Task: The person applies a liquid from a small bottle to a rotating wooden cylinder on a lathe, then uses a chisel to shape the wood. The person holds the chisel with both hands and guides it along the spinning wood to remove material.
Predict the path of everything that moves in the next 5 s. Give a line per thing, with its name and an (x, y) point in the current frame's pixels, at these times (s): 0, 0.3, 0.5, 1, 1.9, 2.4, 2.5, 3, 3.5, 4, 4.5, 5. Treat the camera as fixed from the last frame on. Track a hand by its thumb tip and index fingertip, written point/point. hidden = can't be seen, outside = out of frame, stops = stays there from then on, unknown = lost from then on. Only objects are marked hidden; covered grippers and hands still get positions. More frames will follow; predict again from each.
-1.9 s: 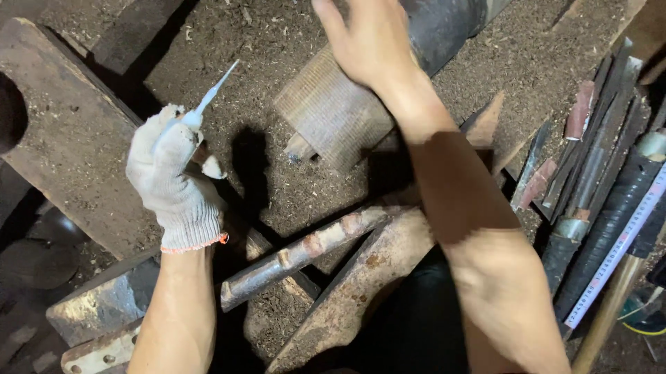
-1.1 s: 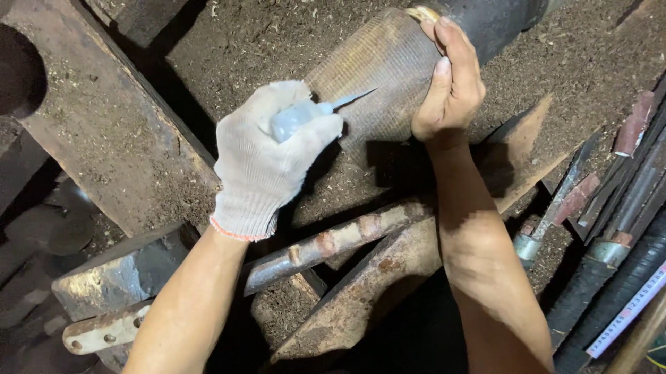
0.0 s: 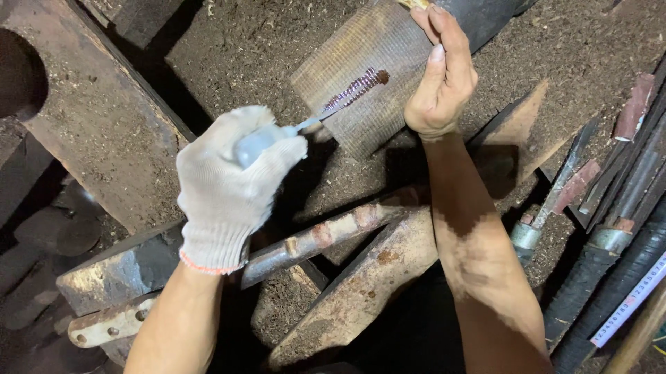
small glue bottle with long nozzle: (260, 144) (232, 172) (285, 201) outside outside stops
wooden cylinder workpiece: (362, 79) (367, 86) (359, 112) (359, 112) (345, 120) (357, 119) (351, 116) (327, 115) (356, 109) (324, 103) (407, 160) (407, 160)
metal tool rest bar with block base: (260, 266) (260, 266) (260, 266) (260, 266) (260, 266) (260, 266) (260, 266) (260, 266) (260, 266) (260, 266) (260, 266) (257, 305)
long chisel with black taped handle: (523, 245) (523, 245) (523, 245) (523, 245) (523, 245) (523, 245) (523, 245) (523, 245) (523, 245) (523, 245) (523, 245) outside
left hand: (300, 144)/(275, 120) (259, 178)/(230, 153) (313, 220)/(283, 189) (274, 178)/(207, 137) (231, 112)/(230, 102) (232, 114)/(252, 128) (236, 114)/(254, 130) (238, 115)/(255, 120) (250, 114)/(265, 121) (243, 120)/(254, 111) (172, 205)/(185, 182) (255, 371)/(198, 336)
right hand: (443, 46)/(440, 9) (442, 56)/(460, 17) (389, 175)/(391, 159) outside outside (381, 18)/(416, 24) (391, 17)/(414, 21) (444, 20)/(439, 14) (400, 5)/(415, 14) (395, 15)/(390, 2) (526, 339)/(567, 333) outside

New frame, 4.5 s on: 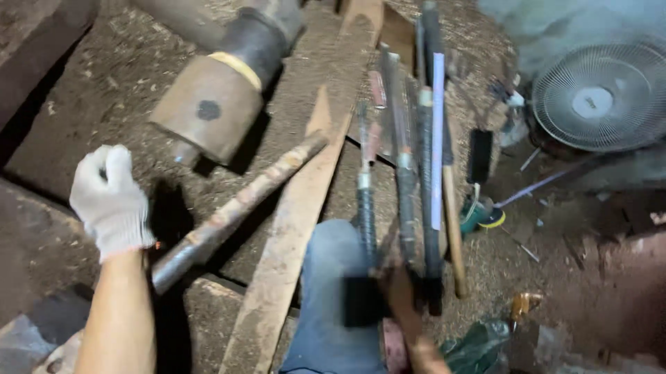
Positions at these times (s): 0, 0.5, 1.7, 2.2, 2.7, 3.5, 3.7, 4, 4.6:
metal tool rest bar with block base: (177, 262) (182, 248) (173, 301) (175, 293) (170, 299) (193, 270) (166, 261) stops
long chisel with black taped handle: (365, 203) (428, 206) (551, 121) outside outside (391, 300) (381, 298) (352, 272) (332, 259)
left hand: (126, 154)/(126, 156) (189, 284)/(141, 254) (170, 313)/(139, 307) (158, 306)/(144, 296) (159, 304)/(148, 296) (195, 290)/(181, 287) (236, 250)/(242, 210) (287, 208)/(297, 179) (290, 213)/(287, 206)
right hand: (376, 261)/(390, 244) (410, 284)/(415, 270) (554, 187)/(551, 89) (548, 39)/outside (555, 41)/outside (428, 346)/(411, 286) (420, 345)/(402, 290) (386, 320)/(380, 274) (355, 325)/(358, 259)

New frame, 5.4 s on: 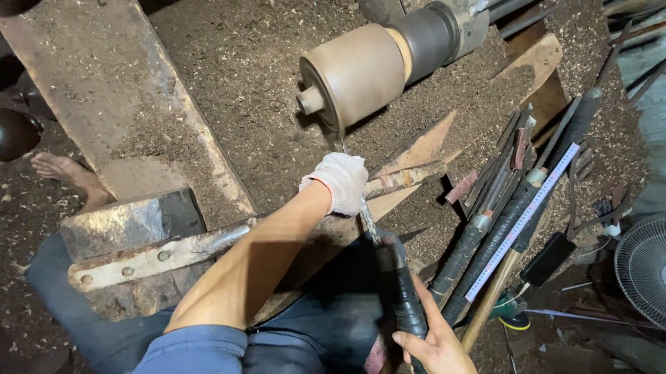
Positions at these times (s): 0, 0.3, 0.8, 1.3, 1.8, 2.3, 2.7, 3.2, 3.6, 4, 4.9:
long chisel with black taped handle: (399, 278) (397, 278) (388, 282) (402, 274) (407, 273) (381, 282) (397, 275) (409, 270) (400, 271) (384, 283) (403, 271)
right hand: (394, 337)/(409, 272) (388, 338)/(406, 274) (381, 339)/(402, 282) (404, 332)/(414, 269) (409, 335)/(419, 268) (374, 334)/(395, 281) (398, 331)/(411, 270) (417, 326)/(422, 263) (405, 327)/(417, 268) (374, 339)/(396, 277) (406, 330)/(415, 268)

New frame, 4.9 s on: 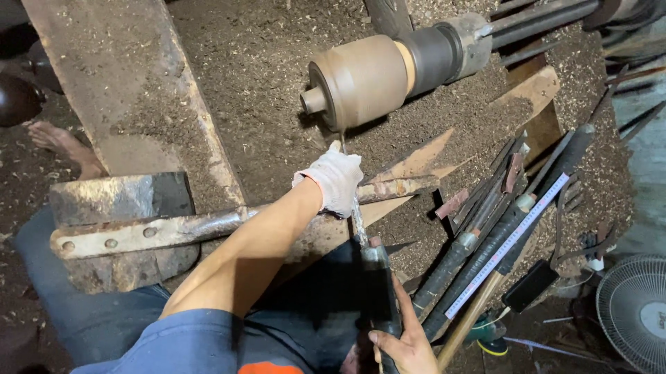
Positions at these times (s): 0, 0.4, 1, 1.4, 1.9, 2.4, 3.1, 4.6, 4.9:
metal tool rest bar with block base: (239, 217) (239, 217) (239, 217) (239, 217) (239, 217) (239, 217) (240, 215) (228, 193) (228, 193)
long chisel with black taped handle: (379, 278) (385, 275) (376, 278) (351, 286) (359, 283) (375, 275) (379, 266) (376, 264) (384, 264)
left hand: (344, 206)/(344, 188) (344, 208)/(343, 188) (341, 211)/(344, 186) (334, 215)/(342, 189) (336, 212)/(340, 188) (339, 210)/(340, 185) (334, 201)/(340, 173) (352, 175)/(347, 166) (348, 178)/(345, 170)
right hand: (373, 336)/(391, 278) (387, 330)/(400, 274) (370, 336)/(386, 277) (329, 335)/(363, 283) (339, 336)/(372, 283) (371, 331)/(389, 277) (388, 325)/(401, 270) (370, 326)/(389, 262) (383, 322)/(396, 259)

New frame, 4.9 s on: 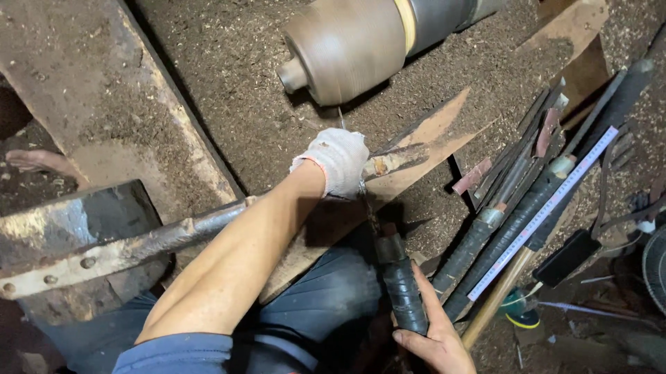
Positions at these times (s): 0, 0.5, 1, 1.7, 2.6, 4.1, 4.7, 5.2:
metal tool rest bar with block base: (208, 225) (208, 225) (208, 225) (208, 225) (208, 225) (249, 196) (352, 170) (352, 170)
long chisel with black taped handle: (396, 271) (408, 262) (413, 258) (390, 275) (406, 268) (369, 315) (350, 312) (345, 303)
left hand: (352, 175)/(349, 165) (350, 175)/(349, 165) (354, 178)/(349, 168) (356, 186)/(355, 170) (358, 180)/(357, 165) (316, 186)/(340, 162) (331, 191)/(337, 166) (331, 184)/(333, 162)
right hand: (396, 337)/(411, 265) (416, 331)/(422, 256) (423, 320)/(423, 254) (383, 347)/(408, 271) (409, 338)/(421, 259) (361, 358)/(388, 316) (323, 371)/(370, 306) (329, 358)/(368, 302)

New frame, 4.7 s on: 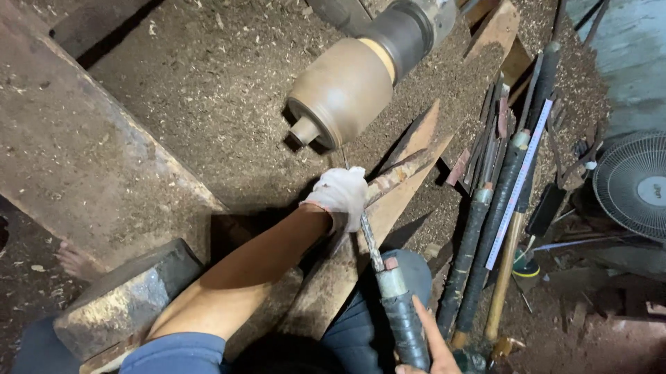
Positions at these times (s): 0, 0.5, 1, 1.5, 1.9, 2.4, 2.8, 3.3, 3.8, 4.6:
metal tool rest bar with block base: (380, 187) (380, 187) (380, 187) (380, 187) (380, 187) (380, 187) (380, 187) (380, 187) (285, 252) (386, 179)
long chisel with black taped handle: (399, 305) (392, 299) (398, 296) (398, 292) (403, 298) (412, 292) (416, 288) (421, 283) (424, 292) (413, 279)
left hand: (355, 206)/(352, 184) (353, 201)/(349, 182) (352, 199)/(345, 186) (351, 204)/(346, 189) (354, 191)/(350, 183) (356, 219)/(352, 197) (359, 213)/(354, 197) (327, 236)/(327, 200) (310, 246)/(310, 214) (367, 199)/(362, 183)
right hand: (395, 362)/(412, 295) (396, 350)/(409, 292) (412, 335)/(413, 289) (402, 354)/(413, 284) (407, 344)/(419, 289) (415, 341)/(431, 284) (421, 338)/(432, 279) (440, 330)/(433, 272) (446, 337)/(444, 287) (421, 345)/(428, 276)

